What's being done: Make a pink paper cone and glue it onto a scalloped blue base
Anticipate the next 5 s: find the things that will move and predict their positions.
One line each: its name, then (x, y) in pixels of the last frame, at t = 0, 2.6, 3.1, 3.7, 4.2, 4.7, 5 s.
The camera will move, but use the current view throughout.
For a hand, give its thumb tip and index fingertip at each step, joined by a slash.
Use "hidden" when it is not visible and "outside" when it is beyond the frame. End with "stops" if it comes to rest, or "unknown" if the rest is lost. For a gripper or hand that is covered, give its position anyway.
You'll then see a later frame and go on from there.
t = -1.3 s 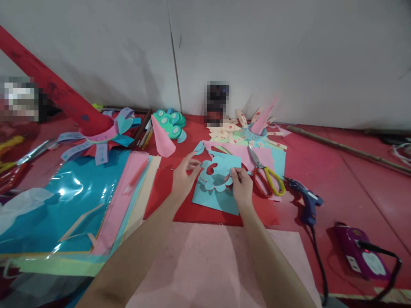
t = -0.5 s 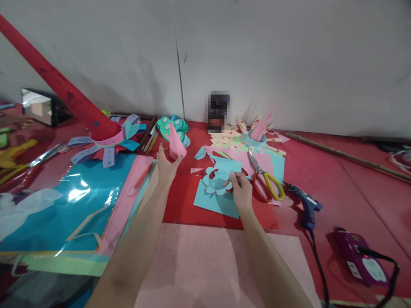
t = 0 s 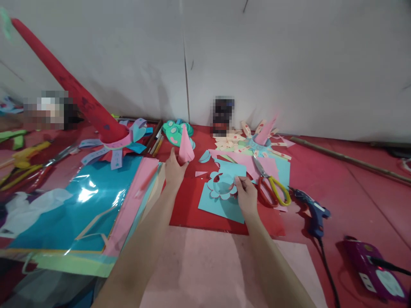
pink paper cone: (186, 146) (234, 211) (223, 184) (224, 190) (229, 183) (220, 178) (217, 175)
scalloped blue paper ring: (222, 186) hidden (241, 171) (238, 174) (241, 184) (233, 185) (233, 179)
left hand: (185, 162)/(175, 147) (223, 189)/(215, 190) (213, 177)/(215, 171) (207, 169)/(211, 165) (234, 197)/(223, 164) (229, 192)/(217, 162) (224, 186)/(213, 160)

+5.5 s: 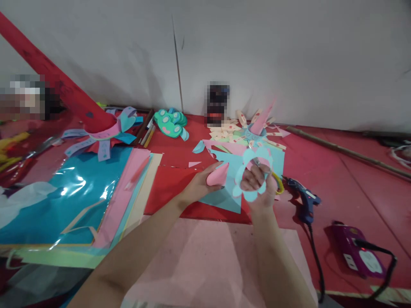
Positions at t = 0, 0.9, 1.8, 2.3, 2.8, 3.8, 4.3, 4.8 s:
scalloped blue paper ring: (253, 174) (217, 176) (220, 185) (220, 188) (220, 189) (220, 191) (219, 192) (216, 189)
right hand: (269, 171)/(264, 175) (236, 167)/(234, 172) (230, 176)/(227, 179) (231, 179)/(229, 177) (229, 185)/(228, 183) (229, 182)/(228, 182) (230, 189)/(234, 188) (239, 172)/(238, 177)

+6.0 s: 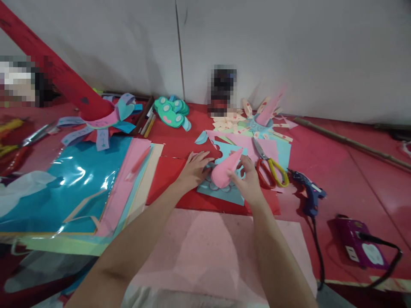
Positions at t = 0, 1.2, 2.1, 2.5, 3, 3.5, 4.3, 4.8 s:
pink paper cone: (225, 170) (249, 156) (233, 160) (223, 141) (216, 136) (215, 138) (223, 97) (219, 80)
red and yellow scissors: (268, 165) (268, 165) (268, 165) (268, 161) (266, 162) (260, 160) (241, 163) (231, 167)
left hand: (207, 168)/(213, 160) (213, 161)/(219, 156) (215, 156)/(211, 163) (206, 152)/(201, 156) (205, 151)/(199, 153) (203, 150)/(197, 153) (211, 115)/(206, 119) (208, 109)/(204, 116)
right hand: (226, 168)/(229, 155) (252, 154)/(246, 157) (225, 167)/(227, 160) (260, 158)/(260, 154) (260, 170)/(269, 161) (241, 150)/(242, 148) (220, 161)/(217, 164) (214, 166)/(211, 167)

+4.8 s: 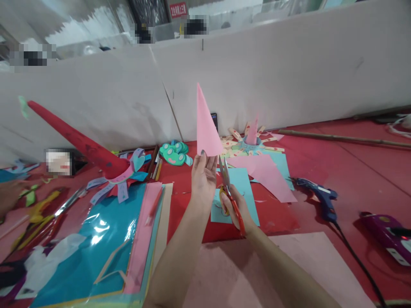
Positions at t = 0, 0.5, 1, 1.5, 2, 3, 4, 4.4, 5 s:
pink paper cone: (207, 128) (218, 132) (222, 135) (225, 138) (224, 139) (223, 139) (215, 136) (218, 137) (219, 139)
left hand: (204, 149)/(202, 155) (216, 153)/(210, 159) (224, 157)/(214, 161) (226, 158)/(220, 161) (227, 158)/(221, 162) (226, 159)/(222, 161) (213, 153)/(213, 156) stops
right hand: (221, 192)/(219, 194) (224, 189)/(224, 191) (224, 189)/(225, 189) (224, 188)/(223, 182) (224, 189)/(224, 183) (227, 187)/(226, 186) (219, 194)/(220, 185) (224, 190)/(222, 188) (226, 189)/(224, 189)

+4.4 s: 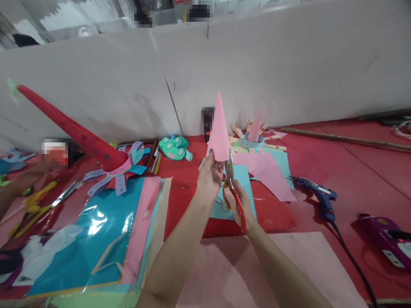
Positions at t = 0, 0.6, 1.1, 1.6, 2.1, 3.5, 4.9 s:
left hand: (211, 150)/(213, 149) (213, 150)/(214, 153) (213, 150)/(214, 154) (212, 152)/(214, 154) (213, 151)/(215, 152) (219, 150)/(220, 156) (214, 151)/(217, 145)
right hand: (223, 187)/(221, 185) (225, 186)/(223, 186) (225, 186)/(227, 192) (225, 186)/(227, 192) (225, 186)/(223, 187) stops

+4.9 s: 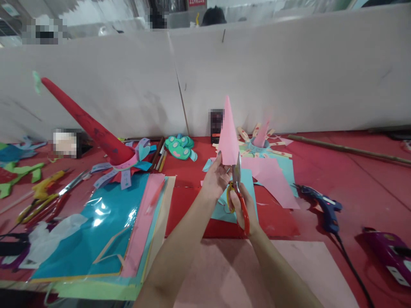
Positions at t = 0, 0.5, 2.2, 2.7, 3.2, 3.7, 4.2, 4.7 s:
left hand: (221, 152)/(224, 147) (220, 154)/(223, 151) (222, 155)/(225, 149) (223, 154)/(225, 150) (230, 154)/(229, 154) (228, 154)/(228, 157) (220, 150)/(225, 152) (221, 154)/(225, 153)

